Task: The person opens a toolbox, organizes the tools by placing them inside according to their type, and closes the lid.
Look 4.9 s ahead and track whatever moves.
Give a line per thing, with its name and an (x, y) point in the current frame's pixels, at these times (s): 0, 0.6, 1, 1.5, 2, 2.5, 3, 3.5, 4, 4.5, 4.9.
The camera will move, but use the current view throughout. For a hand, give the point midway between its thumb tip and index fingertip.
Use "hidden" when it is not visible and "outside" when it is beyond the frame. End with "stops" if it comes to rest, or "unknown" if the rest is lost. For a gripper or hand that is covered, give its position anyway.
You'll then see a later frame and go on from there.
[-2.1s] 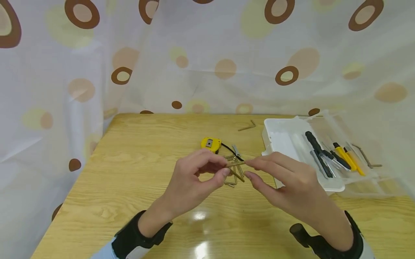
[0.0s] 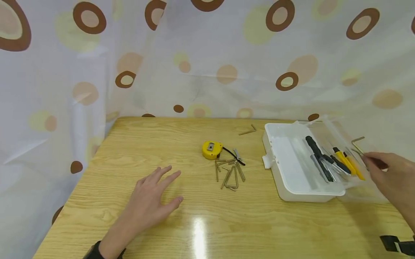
brass L-shaped hex key: (357, 147) (358, 152) (364, 158) stops
brass L-shaped hex key: (236, 179) (236, 179) (236, 179) (236, 179) (231, 181) (230, 186) (234, 193) (233, 185) (244, 188) (246, 186) (244, 183)
brass L-shaped hex key: (231, 189) (231, 189) (231, 189) (231, 189) (230, 195) (228, 203) (224, 202) stops
left hand: (188, 183) (191, 184) (212, 180) (235, 184) (232, 193) (229, 197) (232, 190) (233, 179) (237, 179) (240, 181) (241, 184)
right hand: (364, 156) (365, 161) (359, 158) (314, 183) (307, 186) (304, 188) (301, 188) (286, 197) (259, 197) (255, 193) (257, 193)

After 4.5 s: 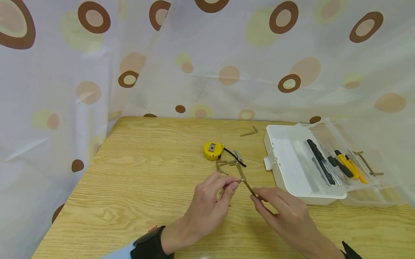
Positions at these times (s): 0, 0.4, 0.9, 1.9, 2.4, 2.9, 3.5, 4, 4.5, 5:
brass L-shaped hex key: (248, 187) (246, 185) (257, 181) (351, 145) (363, 151) (363, 154) (366, 159) stops
brass L-shaped hex key: (226, 203) (226, 203) (226, 203) (226, 203) (226, 203) (226, 203) (229, 204) (222, 197) (228, 214) (238, 210)
left hand: (242, 183) (243, 186) (226, 187) (197, 183) (197, 184) (209, 196) (229, 206) (217, 215) (220, 211) (227, 203)
right hand: (256, 194) (258, 194) (270, 193) (362, 157) (373, 161) (373, 162) (370, 156) (347, 161) (314, 180) (274, 204)

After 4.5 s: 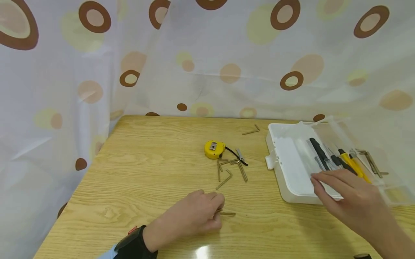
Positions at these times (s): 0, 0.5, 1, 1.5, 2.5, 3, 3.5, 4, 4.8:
brass L-shaped hex key: (226, 213) (236, 210) (239, 209) (243, 209) (323, 160) (368, 145) (364, 149) (363, 152) (362, 153)
left hand: (221, 210) (227, 202) (234, 207) (241, 214) (208, 198) (208, 199) (207, 200) (211, 201) (225, 202)
right hand: (315, 179) (273, 203) (252, 219) (259, 219) (336, 172) (376, 156) (373, 159) (375, 158) (349, 161)

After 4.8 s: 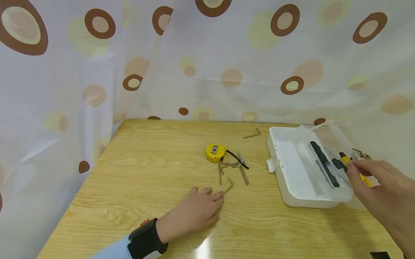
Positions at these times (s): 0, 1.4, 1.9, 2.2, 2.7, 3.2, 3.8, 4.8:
brass L-shaped hex key: (228, 189) (231, 208) (247, 214) (246, 219) (250, 220) (261, 208) (317, 171) (366, 161)
left hand: (226, 205) (222, 207) (234, 208) (236, 211) (238, 213) (230, 205) (201, 197) (198, 198)
right hand: (350, 164) (306, 187) (263, 216) (258, 227) (259, 228) (274, 217) (332, 184) (374, 165)

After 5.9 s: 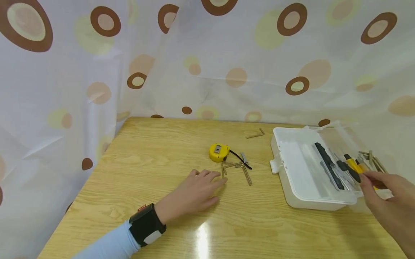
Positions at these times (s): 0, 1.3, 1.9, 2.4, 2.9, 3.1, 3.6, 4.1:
brass L-shaped hex key: (222, 172) (216, 197) (237, 200) (250, 213) (250, 215) (252, 209) (316, 161) (378, 151)
left hand: (227, 187) (206, 196) (223, 198) (234, 207) (239, 208) (240, 203) (213, 187) (205, 187)
right hand: (363, 170) (342, 181) (286, 204) (261, 218) (261, 221) (266, 216) (330, 168) (391, 158)

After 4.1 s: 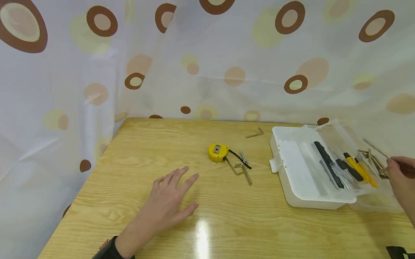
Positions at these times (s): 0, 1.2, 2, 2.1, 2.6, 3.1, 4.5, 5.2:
brass L-shaped hex key: (378, 150) (377, 159) stops
brass L-shaped hex key: (232, 168) (232, 168) (226, 191) (222, 179) (222, 194) (219, 203) (252, 221) (264, 202)
left hand: (204, 187) (232, 178) (226, 192) (225, 193) (221, 190) (211, 197) (251, 218) (235, 205)
right hand: (390, 156) (392, 163) (368, 164) (365, 165) (353, 169) (328, 180) (258, 227) (275, 212)

